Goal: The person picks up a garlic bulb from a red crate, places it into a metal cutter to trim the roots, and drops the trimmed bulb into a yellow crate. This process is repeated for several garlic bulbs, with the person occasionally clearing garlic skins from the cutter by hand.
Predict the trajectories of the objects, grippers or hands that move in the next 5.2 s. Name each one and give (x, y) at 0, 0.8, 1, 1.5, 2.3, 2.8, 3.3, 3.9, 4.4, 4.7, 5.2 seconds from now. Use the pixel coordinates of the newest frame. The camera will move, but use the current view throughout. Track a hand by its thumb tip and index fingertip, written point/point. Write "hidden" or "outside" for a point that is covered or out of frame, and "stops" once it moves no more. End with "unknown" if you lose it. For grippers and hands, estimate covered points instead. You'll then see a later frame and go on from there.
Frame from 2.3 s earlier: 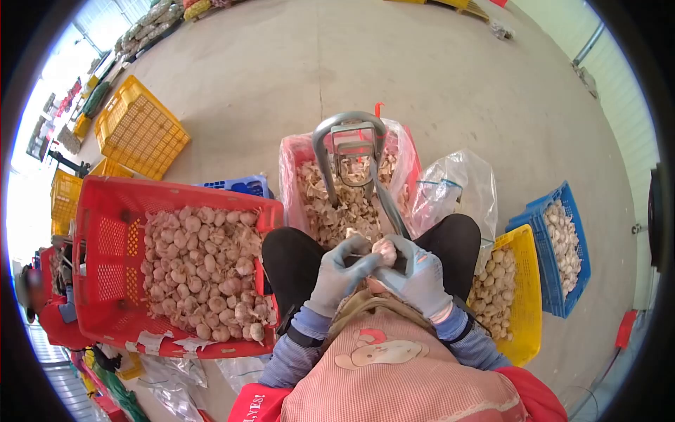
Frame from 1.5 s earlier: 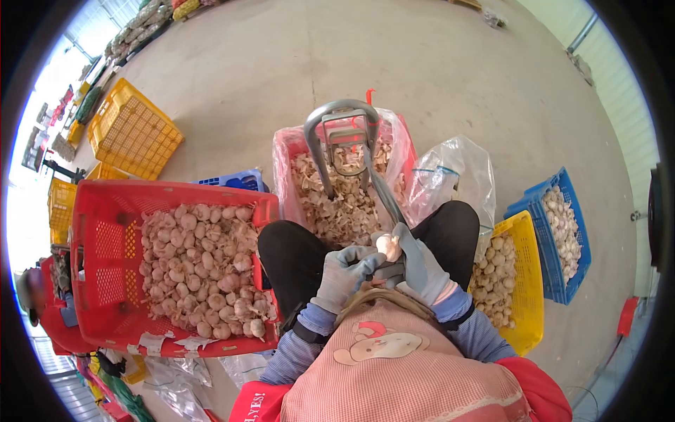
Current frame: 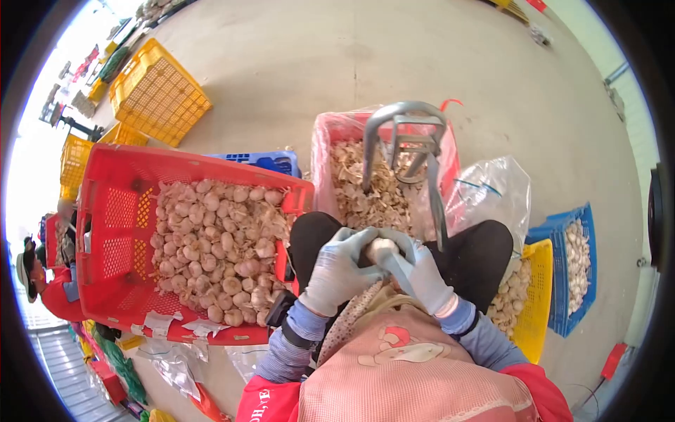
garlic bulb: (382, 251) (394, 206) (405, 203) (403, 197) (449, 257) (457, 270) (423, 287) (423, 286) (423, 274) (422, 276) (438, 269)
left hand: (385, 271)/(377, 233) (403, 220)/(387, 188) (415, 214)/(404, 188) (411, 205)/(403, 189) (429, 254)/(435, 240) (441, 265)/(440, 245) (426, 276)/(429, 271) (406, 255)/(413, 269) (409, 256)/(422, 274) (410, 259)/(418, 270) (423, 267)/(423, 255)
right hand: (383, 249)/(377, 235) (433, 237)/(430, 233) (436, 238)/(435, 235) (430, 239)/(439, 225) (464, 243)/(446, 233) (459, 267)/(457, 236) (429, 278)/(427, 267) (443, 287)/(424, 277) (437, 272)/(430, 265) (434, 277)/(426, 271) (450, 256)/(440, 264)

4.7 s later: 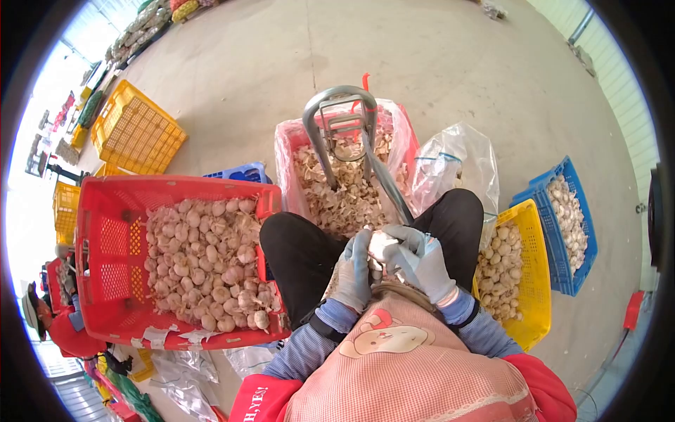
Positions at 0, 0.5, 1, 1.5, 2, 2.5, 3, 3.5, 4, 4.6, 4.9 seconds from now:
metal cutter lever handle: (382, 177) (382, 177) (382, 177) (382, 177) (394, 161) (386, 174) (387, 171) (387, 182) (383, 175) stops
garlic bulb: (382, 246) (401, 239) (487, 171) hidden hidden hidden hidden hidden hidden hidden hidden
garlic bulb: hidden hidden hidden (178, 232) (210, 210) (347, 181) (349, 178) (350, 175) (374, 208) (408, 227) (366, 241)
white garlic piece: hidden hidden hidden hidden hidden hidden hidden hidden (360, 220) (357, 252) (358, 259)
left hand: (365, 231)/(379, 242) (377, 235)/(379, 225) (284, 237)/(284, 232) (186, 233)/(179, 228) (208, 211)/(202, 196) (355, 192)/(340, 168) (361, 184)/(345, 167) (360, 181)/(344, 168) (380, 228)/(366, 198) (368, 254)/(361, 216) (375, 257)/(363, 222)
right hand: (392, 244)/(385, 240) (412, 225)/(401, 233) (504, 166)/(493, 172) (376, 246)/(371, 222) (382, 204)/(385, 202) (391, 217)/(391, 213) (397, 214)/(394, 209) (392, 219)/(395, 209) (381, 214)/(377, 198) (422, 205)/(392, 232) (398, 233)/(399, 234)

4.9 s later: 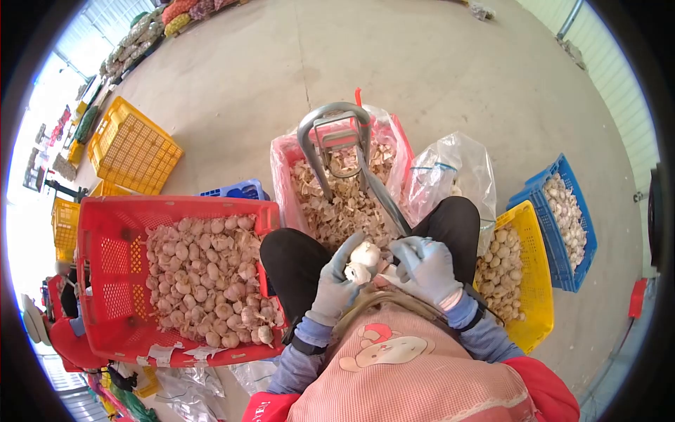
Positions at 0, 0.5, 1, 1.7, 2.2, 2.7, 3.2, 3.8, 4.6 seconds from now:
garlic bulb: (365, 255) (406, 247) hidden hidden hidden hidden hidden hidden hidden
white garlic piece: (358, 273) (389, 272) (220, 266) hidden hidden hidden hidden hidden hidden
garlic bulb: hidden hidden hidden hidden (216, 224) (276, 222) (346, 197) (346, 187) (351, 191)
white garlic skin: hidden hidden hidden hidden hidden (246, 240) (338, 222) (333, 208) (330, 212)
left hand: (375, 271)/(362, 236) (400, 266)/(397, 233) (214, 261)/(201, 253) (211, 252)/(199, 233) (220, 251)/(214, 234) (262, 235)/(270, 203) (357, 209)/(339, 183) (349, 194)/(351, 187) (348, 199)/(356, 190)
right hand: (396, 246)/(398, 246) (422, 238)/(409, 259) (488, 183)/(480, 179) (391, 213)/(386, 208) (402, 234)/(394, 227) (383, 232)/(390, 224) (396, 238)/(395, 232) (385, 233)/(395, 220) (396, 240)/(396, 237)

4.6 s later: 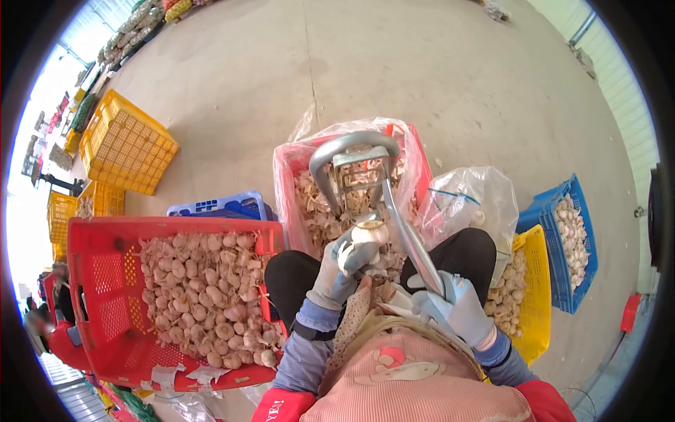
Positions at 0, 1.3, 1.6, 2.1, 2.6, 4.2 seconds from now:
metal cutter lever handle: (412, 243) (400, 229) stops
garlic bulb: (370, 233) (400, 297) (413, 303) (404, 321) hidden (390, 313)
white garlic skin: (345, 256) (358, 298) (378, 308) (380, 322) (378, 310) (341, 310)
left hand: (368, 247)/(374, 228) (383, 302)/(380, 279) (401, 315)/(398, 312) (386, 320)/(400, 325) (395, 304)/(398, 309) (372, 311)/(373, 299)
right hand: (417, 297)/(416, 289) (419, 301)/(406, 283) (419, 287)/(405, 294) (409, 309)/(410, 306) (402, 300)/(396, 296) (402, 308)/(385, 311)

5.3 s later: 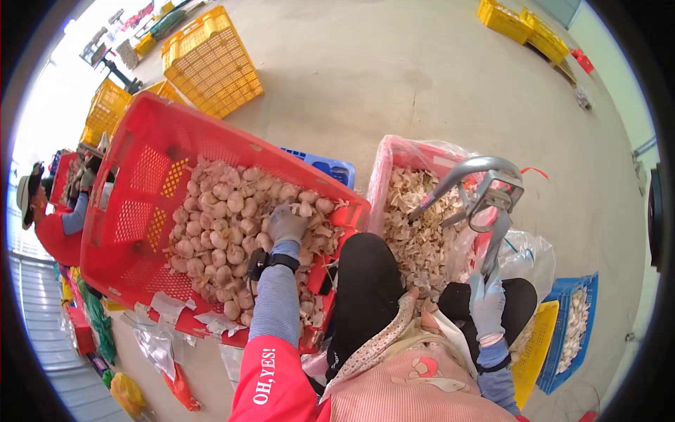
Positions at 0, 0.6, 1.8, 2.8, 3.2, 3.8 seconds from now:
garlic bulb: (298, 210) (336, 259) (428, 342) (539, 372) hidden hidden
left hand: (305, 204)/(292, 204) (349, 269)/(338, 260) (265, 249)/(267, 238) (455, 341)/(465, 329) (276, 250)/(261, 239) (241, 241)/(229, 227)
right hand: (474, 276)/(488, 268) (456, 308)/(469, 277) (416, 331)/(412, 322) (537, 372)/(539, 372) (527, 325)/(532, 314) (528, 319)/(534, 313)

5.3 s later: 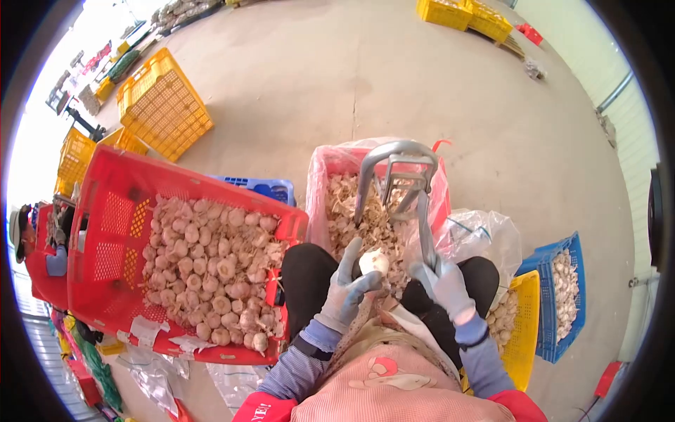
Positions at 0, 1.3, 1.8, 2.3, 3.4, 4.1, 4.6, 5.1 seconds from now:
garlic bulb: (373, 264) (399, 267) (398, 236) (402, 233) (420, 288) (423, 296) (385, 310) (383, 304)
left hand: (375, 276)/(359, 243) (406, 290)/(395, 247) (404, 251)/(397, 226) (399, 245)/(403, 230) (408, 300)/(400, 272) (406, 343)/(405, 330) (395, 323)/(378, 281) (376, 303)/(388, 297)
right hand: (415, 268)/(425, 255) (417, 278)/(411, 271) (427, 278)/(427, 282) (441, 274)/(433, 272) (436, 274)/(416, 289) (438, 285)/(415, 295) (421, 296)/(415, 289) (389, 313)/(389, 299)

